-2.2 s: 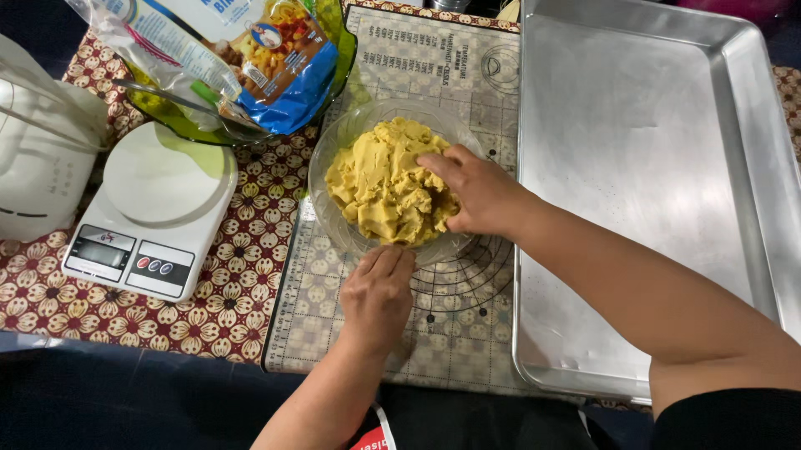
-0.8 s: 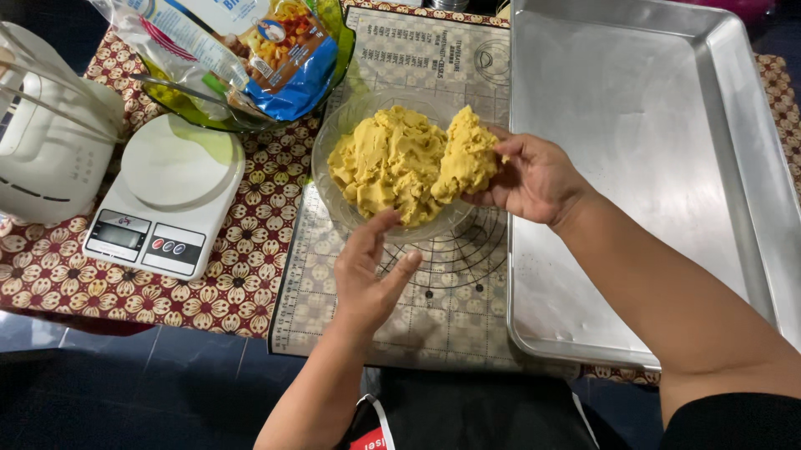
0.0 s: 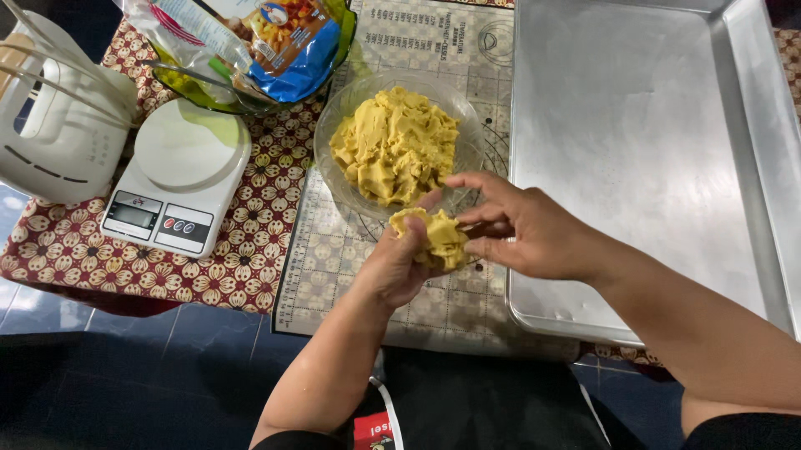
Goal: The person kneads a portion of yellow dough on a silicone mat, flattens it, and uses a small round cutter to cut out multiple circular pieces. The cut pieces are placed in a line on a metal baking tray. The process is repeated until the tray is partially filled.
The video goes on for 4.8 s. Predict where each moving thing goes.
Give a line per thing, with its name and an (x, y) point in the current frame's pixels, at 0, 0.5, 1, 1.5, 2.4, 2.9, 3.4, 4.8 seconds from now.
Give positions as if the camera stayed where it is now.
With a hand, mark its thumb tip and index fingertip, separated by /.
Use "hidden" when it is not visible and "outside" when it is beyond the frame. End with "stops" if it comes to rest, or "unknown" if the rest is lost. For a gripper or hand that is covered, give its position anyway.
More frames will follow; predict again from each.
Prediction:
portion of yellow dough: (434, 238) (443, 250) (450, 238) (459, 245) (448, 248) (441, 261) stops
left hand: (408, 215)/(442, 194) (422, 211)/(452, 203) (462, 258)/(451, 225) (459, 286)/(465, 243) (466, 269)/(440, 235) (443, 288)/(414, 236) (420, 302)/(410, 250) (413, 228)/(418, 222)
right hand: (471, 252)/(448, 182) (444, 258)/(429, 242) (475, 249)/(456, 229) (491, 286)/(459, 197) (465, 272)/(444, 238) (474, 269)/(443, 244) (469, 274)/(444, 251) (415, 212)/(449, 177)

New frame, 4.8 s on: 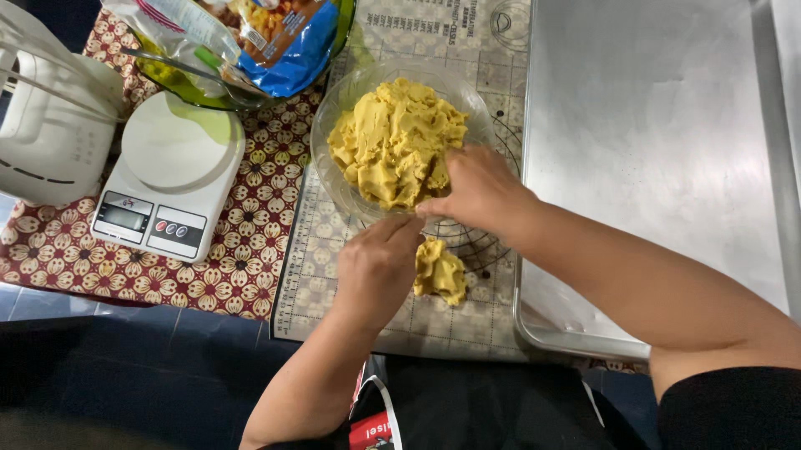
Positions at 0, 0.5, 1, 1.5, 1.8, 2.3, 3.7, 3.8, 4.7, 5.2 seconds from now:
small chunk of yellow dough: hidden hidden hidden (452, 159) (459, 165) (437, 254) hidden hidden hidden hidden
left hand: (416, 234)/(421, 227) (424, 239)/(418, 241) (423, 236)/(418, 234) (404, 236)/(415, 235) (402, 234)/(411, 226) (411, 273)/(427, 242) (435, 278)/(438, 248) (438, 294)/(442, 248) (439, 312)/(449, 257) (440, 350)/(442, 286)
right hand: (418, 215)/(456, 177) (438, 188)/(448, 164) (439, 201)/(450, 169) (462, 183)/(459, 175) (460, 162)/(441, 161) (473, 280)/(432, 244) (496, 266)/(444, 248) (490, 274)/(444, 262) (483, 306)/(451, 278) (487, 320)/(439, 293)

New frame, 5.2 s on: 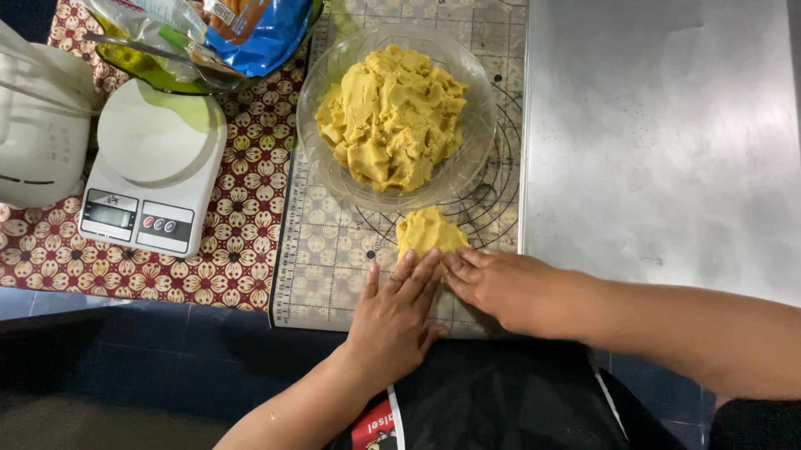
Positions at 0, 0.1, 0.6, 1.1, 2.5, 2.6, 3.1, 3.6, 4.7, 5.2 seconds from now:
clear bowl of yellow dough: (396, 117) (396, 117) (396, 117) (396, 117) (396, 117) (401, 103) (403, 92) (414, 55) stops
left hand: (444, 331)/(443, 266) (444, 324)/(444, 264) (410, 221)/(410, 200) (410, 218)/(409, 207) (393, 201)/(409, 196) (388, 199)/(407, 193) (389, 186)/(409, 188) (392, 145)/(414, 154) (462, 315)/(427, 241) (442, 283)/(422, 225)
right hand: (491, 297)/(441, 272) (483, 301)/(439, 269) (438, 167)/(430, 135) (406, 166)/(387, 114) (450, 255)/(423, 246) (449, 258)/(429, 257) (440, 262)/(442, 263) (449, 238)/(428, 228) (463, 292)/(438, 253) (468, 236)/(461, 244)

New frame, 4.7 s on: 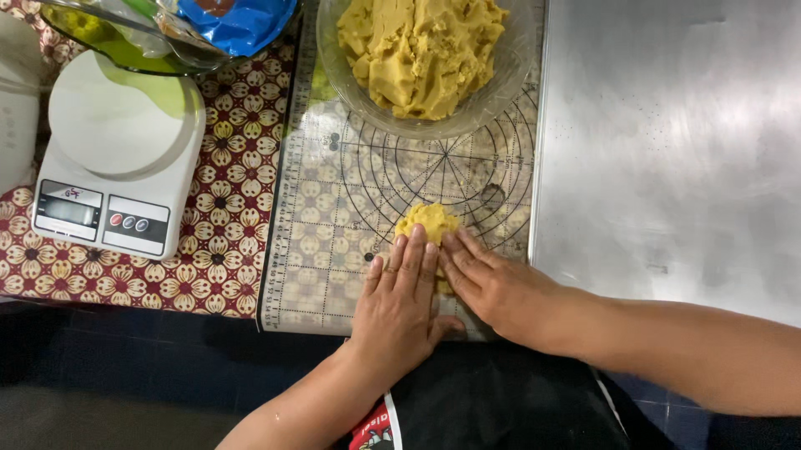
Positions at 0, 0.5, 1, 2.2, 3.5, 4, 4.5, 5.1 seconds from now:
left hand: (465, 323)/(431, 246) (447, 292)/(426, 229) (481, 310)/(448, 228) (464, 298)/(418, 208) (465, 341)/(437, 233) (475, 370)/(456, 267) (476, 324)/(447, 223) (485, 351)/(426, 240)
right hand: (467, 299)/(442, 259) (476, 244)/(468, 252) (466, 230)/(450, 195) (483, 242)/(437, 212) (509, 292)/(436, 254) (501, 319)/(457, 307) (469, 297)/(464, 264) (495, 259)/(432, 215)

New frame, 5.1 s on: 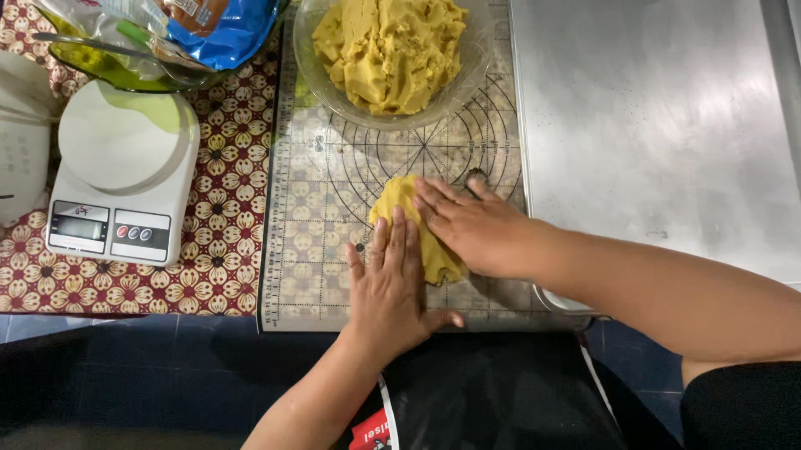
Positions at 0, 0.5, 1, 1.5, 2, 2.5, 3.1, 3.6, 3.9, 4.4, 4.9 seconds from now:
left hand: (473, 324)/(410, 226) (455, 324)/(399, 222) (452, 309)/(396, 219) (455, 291)/(391, 195) (459, 310)/(391, 218) (457, 323)/(387, 228) (460, 335)/(402, 230) (475, 321)/(430, 230) (497, 328)/(449, 219) (495, 310)/(441, 207) (506, 299)/(458, 202)
right hand: (476, 237)/(414, 202) (480, 239)/(416, 207) (456, 246)/(405, 225) (427, 233)/(394, 190) (460, 251)/(406, 227) (444, 262)/(404, 232) (487, 262)/(411, 249) (480, 221)/(430, 186) (477, 218)/(434, 185) (481, 210)/(443, 172) (478, 203)/(446, 160)

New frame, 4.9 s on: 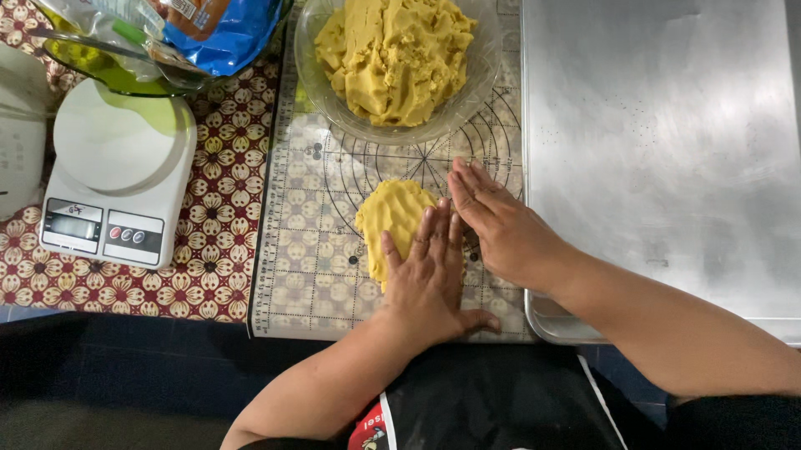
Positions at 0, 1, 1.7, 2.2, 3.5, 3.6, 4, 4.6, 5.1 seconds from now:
left hand: (499, 323)/(456, 219) (446, 244)/(396, 181) (461, 276)/(418, 198) (485, 312)/(448, 224) (482, 280)/(452, 210) (485, 293)/(444, 209) (462, 307)/(433, 233) (473, 356)/(435, 246) (471, 369)/(449, 256)
right hand: (477, 221)/(446, 176) (473, 229)/(441, 183) (475, 230)/(440, 185) (472, 213)/(462, 204) (471, 209)/(465, 184) (484, 220)/(458, 187) (483, 218)/(461, 192) (472, 215)/(465, 184) (477, 207)/(471, 181)

